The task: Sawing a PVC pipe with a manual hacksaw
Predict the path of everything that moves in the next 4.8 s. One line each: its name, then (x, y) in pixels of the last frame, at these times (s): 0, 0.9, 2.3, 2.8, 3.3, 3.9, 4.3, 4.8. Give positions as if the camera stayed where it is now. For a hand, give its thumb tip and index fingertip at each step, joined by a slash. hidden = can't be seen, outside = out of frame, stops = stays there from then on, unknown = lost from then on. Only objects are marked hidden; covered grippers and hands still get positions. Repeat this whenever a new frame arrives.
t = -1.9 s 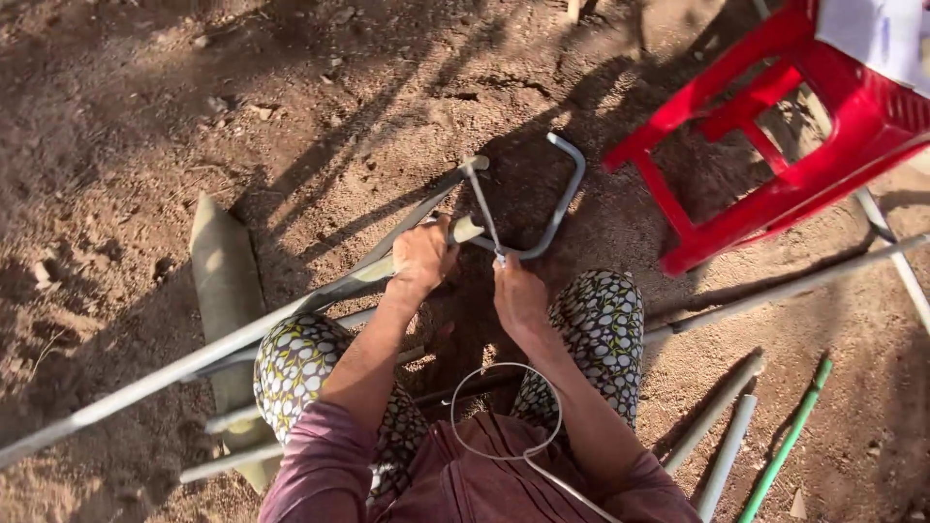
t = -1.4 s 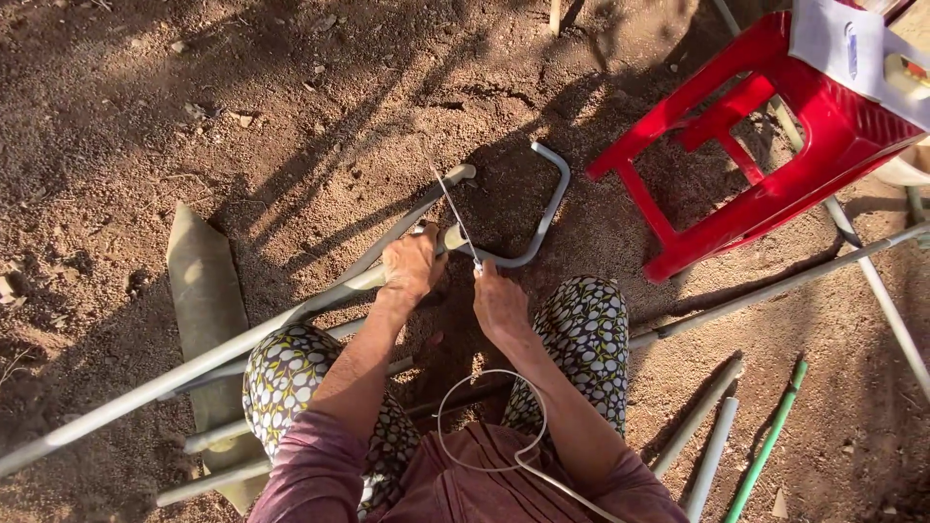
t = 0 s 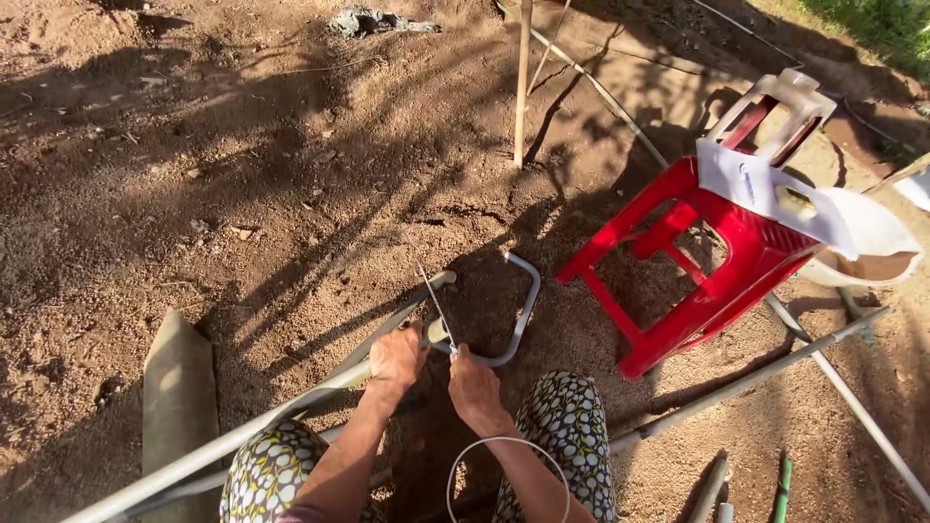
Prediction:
long grey PVC pipe with fittings: (230, 442) (207, 455) (196, 485) (201, 473) (194, 491) (199, 473) (198, 474) (197, 484)
hacksaw blade with wrapped grip: (436, 304) (428, 317) (421, 313) (425, 315) (428, 315) (423, 328) (427, 328) (418, 307)
left hand: (424, 351)/(409, 348) (406, 348)/(392, 346) (407, 359)/(389, 352) (405, 352)/(387, 352) (406, 361)/(390, 362) (402, 357)/(376, 354) (396, 353)/(378, 354) (414, 357)/(396, 354)
right hand: (454, 356)/(463, 342) (451, 373)/(457, 367) (444, 360)/(446, 367) (448, 376)/(455, 369) (447, 370)/(450, 359) (447, 380)/(452, 374) (445, 383)/(452, 377) (439, 361)/(444, 352)

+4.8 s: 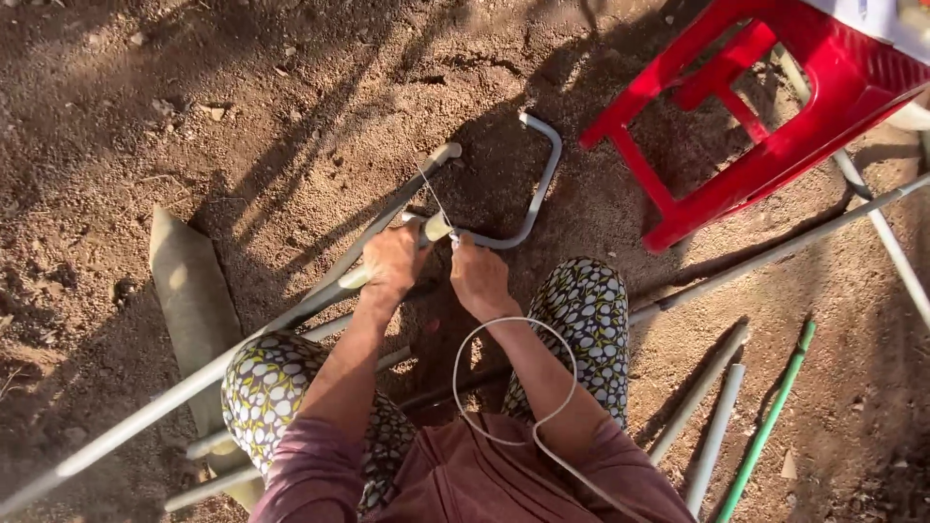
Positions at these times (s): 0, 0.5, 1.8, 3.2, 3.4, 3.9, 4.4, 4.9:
long grey PVC pipe with fittings: (222, 365) (229, 358) (220, 361) (227, 365) (226, 375) (224, 363) (213, 389) (222, 363)
hacksaw blade with wrapped grip: (433, 193) (445, 225) (442, 228) (438, 247) (436, 206) (437, 241) (445, 204) (441, 239)
left hand: (429, 248)/(410, 245) (422, 245)/(403, 241) (419, 243)/(401, 233) (412, 256)/(391, 254) (430, 260)/(409, 253) (407, 246)/(386, 247) (439, 255)/(422, 253) (412, 248)/(392, 242)
right hand: (456, 253)/(462, 243) (470, 286)/(477, 275) (468, 288)/(475, 280) (470, 314)/(481, 308) (456, 264)/(467, 261) (474, 308)/(480, 306) (467, 262)/(475, 264) (468, 300)/(475, 298)

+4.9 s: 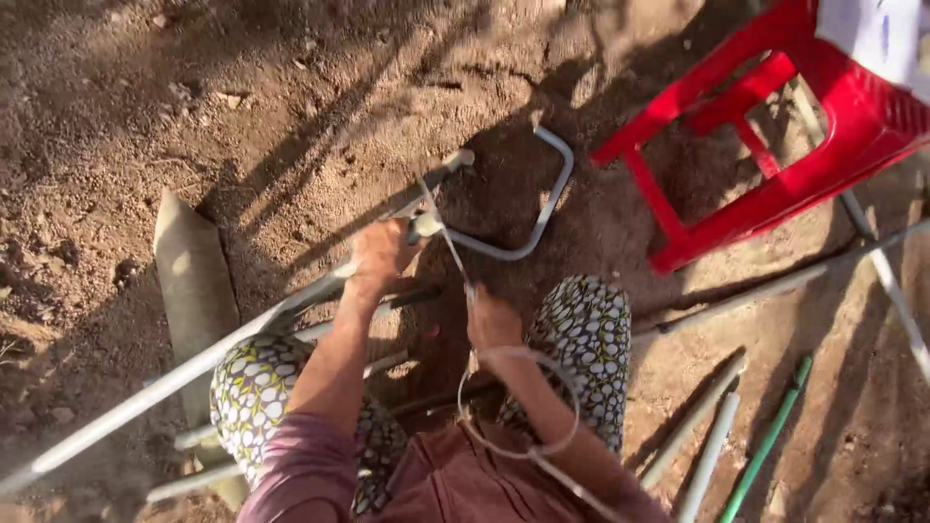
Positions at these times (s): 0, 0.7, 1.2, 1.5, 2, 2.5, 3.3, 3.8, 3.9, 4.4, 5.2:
long grey PVC pipe with fittings: (219, 350) (228, 332) (220, 331) (229, 337) (220, 342) (210, 362) (223, 349) (226, 333) (228, 330) (240, 349) (220, 350)
hacksaw blade with wrapped grip: (446, 237) (457, 230) (449, 228) (450, 224) (450, 224) (458, 222) (452, 196) (447, 228) (452, 223) (454, 216) (449, 215)
left hand: (416, 244)/(397, 238) (419, 224)/(394, 211) (408, 224)/(393, 227) (410, 226)/(391, 229) (423, 238)/(402, 234) (440, 259)/(423, 250) (427, 238)/(416, 243) (410, 226)/(401, 230) (417, 229)/(406, 236) (418, 226)/(401, 232) (418, 237)/(409, 234)
right hand: (470, 300)/(476, 298) (486, 304)/(495, 293) (480, 303)/(485, 297) (472, 290)/(482, 280) (476, 294)/(484, 282) (481, 288)/(488, 283) (475, 265)/(482, 262) (479, 291)/(483, 281) (477, 288)/(483, 278) (479, 272)/(484, 268) (469, 278)/(478, 277)

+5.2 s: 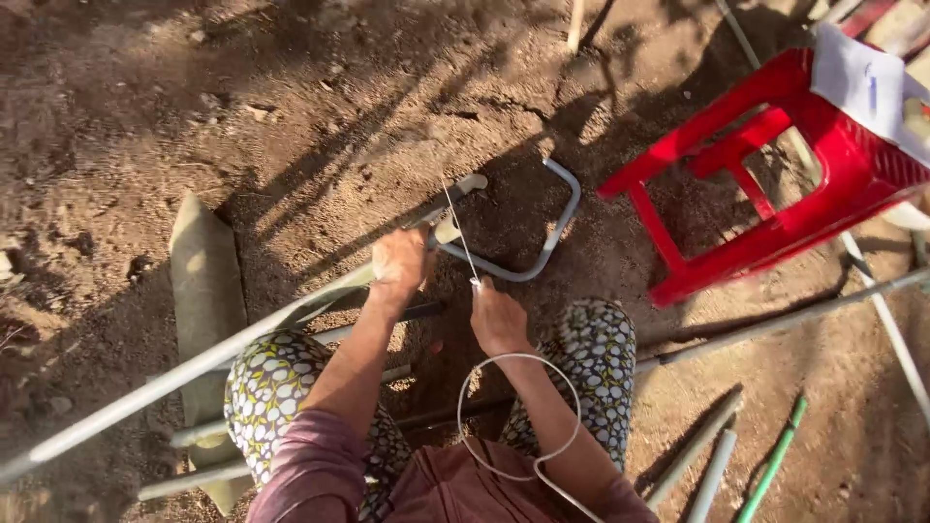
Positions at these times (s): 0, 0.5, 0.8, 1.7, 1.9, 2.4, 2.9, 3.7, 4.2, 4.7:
long grey PVC pipe with fittings: (230, 349) (200, 372) (205, 375) (218, 351) (221, 370) (240, 349) (254, 333) (283, 314) (299, 300) (302, 313)
hacksaw blade with wrapped grip: (459, 232) (466, 249) (466, 233) (459, 255) (463, 234) (462, 254) (455, 270) (453, 264) (445, 248) (451, 241)
left hand: (428, 252)/(420, 249) (436, 263)/(424, 259) (429, 263)/(422, 262) (426, 263)/(414, 257) (440, 272)/(429, 261) (430, 267)/(413, 263) (417, 266)/(406, 262) (415, 257)/(399, 256) (415, 261)/(401, 255) (423, 267)/(414, 255)
right hand: (475, 293)/(483, 293) (485, 305)/(491, 309) (487, 293)/(489, 294) (480, 314)/(488, 315) (480, 297)/(488, 296) (482, 311)/(486, 311) (470, 316)/(476, 317) (473, 310)/(475, 308) (462, 305)/(464, 306) (464, 292)/(468, 295)

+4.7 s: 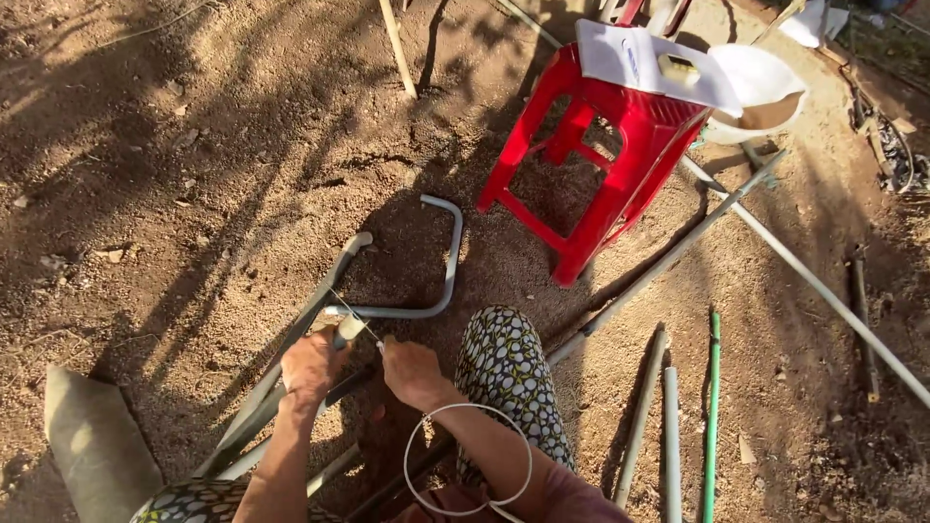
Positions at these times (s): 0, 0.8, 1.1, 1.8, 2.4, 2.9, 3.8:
long grey PVC pipe with fittings: (225, 453) (178, 487) outside outside outside outside outside
left hand: (341, 349)/(328, 341) (332, 347)/(316, 340) (328, 348)/(313, 348) (365, 349)/(345, 347) (335, 345)/(320, 341) (334, 351)/(318, 352) (347, 353)/(332, 349)
right hand: (386, 358)/(392, 359) (392, 370)/(399, 367) (396, 374)/(400, 369) (393, 351)/(402, 350) (405, 378)/(412, 374) (394, 359)/(402, 356) (401, 372)/(403, 364)

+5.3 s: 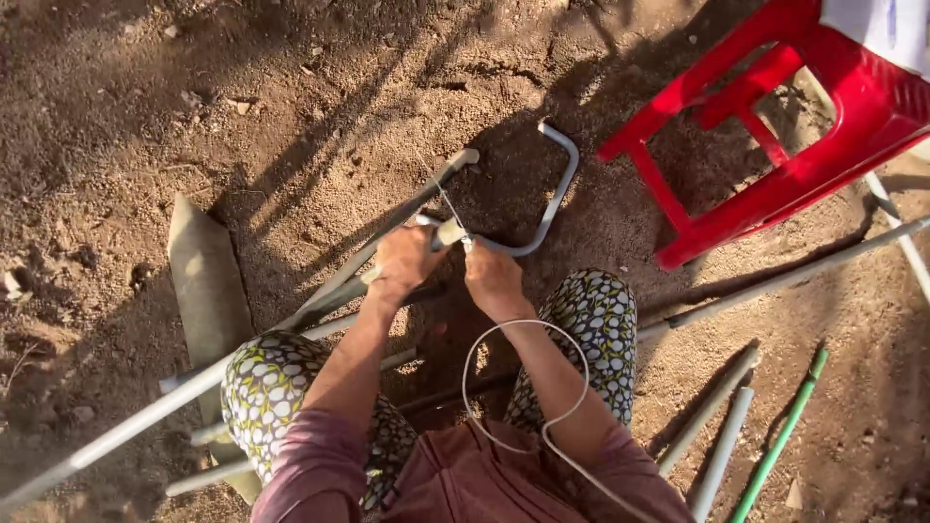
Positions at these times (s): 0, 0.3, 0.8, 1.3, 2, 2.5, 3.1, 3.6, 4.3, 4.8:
long grey PVC pipe with fittings: (225, 366) (221, 362) (225, 337) (199, 351) (170, 360) (180, 372) (203, 334) (198, 318) (222, 297) (208, 297)
hacksaw blade with wrapped grip: (443, 196) (444, 199) (455, 247) (465, 269) (473, 294) (473, 282) (480, 244) (486, 261) (544, 252) (512, 140)
left hand: (437, 252)/(421, 242) (435, 249)/(417, 241) (413, 238)/(395, 233) (393, 208)/(375, 201) (355, 210)/(347, 194) (362, 198)/(360, 191) (399, 185)/(379, 193) (407, 201)/(400, 211) (411, 193)/(407, 184) (437, 207)/(416, 196)
right hand: (469, 254)/(474, 254) (467, 258)/(473, 254) (480, 302)/(483, 296) (501, 331)/(507, 328) (509, 344)/(507, 344) (515, 328)/(508, 322) (526, 317)/(529, 297) (531, 322)/(541, 334) (570, 356)/(575, 381) (528, 230)/(514, 228)

